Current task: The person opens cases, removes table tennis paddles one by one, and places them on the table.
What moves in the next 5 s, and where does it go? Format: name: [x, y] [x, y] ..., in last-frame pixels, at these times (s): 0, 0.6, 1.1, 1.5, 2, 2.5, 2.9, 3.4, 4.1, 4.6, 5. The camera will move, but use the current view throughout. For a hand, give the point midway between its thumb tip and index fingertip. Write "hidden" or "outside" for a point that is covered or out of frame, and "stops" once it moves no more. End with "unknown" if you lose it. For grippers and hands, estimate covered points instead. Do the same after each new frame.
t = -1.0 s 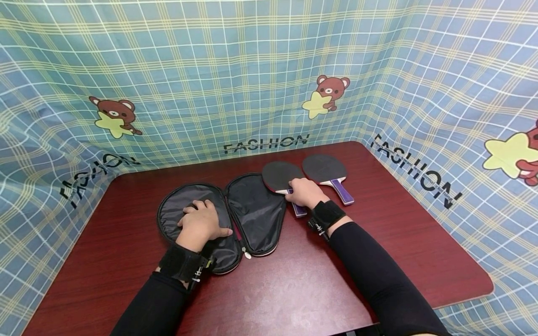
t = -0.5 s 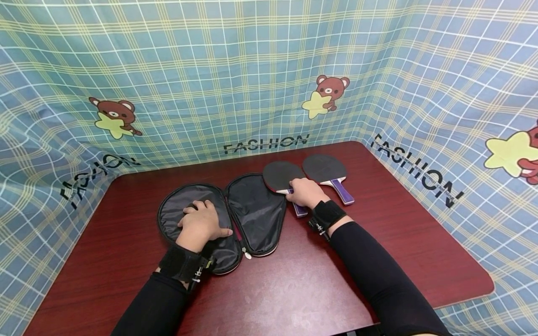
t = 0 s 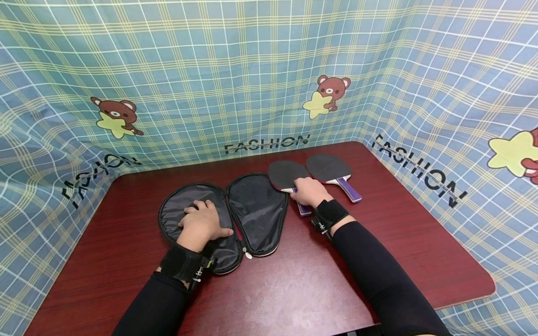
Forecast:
maroon paddle case with black lining: [229, 219] [230, 220] [230, 218] [230, 217] [230, 218] [229, 219] [230, 219] [232, 218] [240, 212] [246, 212] [249, 209]
black table tennis paddle with purple handle: [290, 179] [297, 176] [300, 175] stops
right hand: [294, 193] [301, 192] [304, 191] [305, 190] [283, 186] [282, 202] stops

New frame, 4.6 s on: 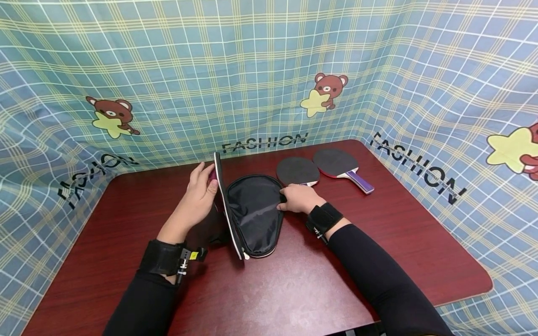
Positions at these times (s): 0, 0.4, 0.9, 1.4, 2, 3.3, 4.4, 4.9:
maroon paddle case with black lining: [244, 211] [246, 209] [250, 209] [253, 209] [256, 212] [254, 213] [252, 207] hidden
left hand: [216, 172] [229, 174] [246, 176] [256, 179] [260, 192] [247, 215] [249, 219] unknown
right hand: [279, 201] [279, 201] [279, 200] [279, 202] [283, 206] [273, 191] [263, 207] unknown

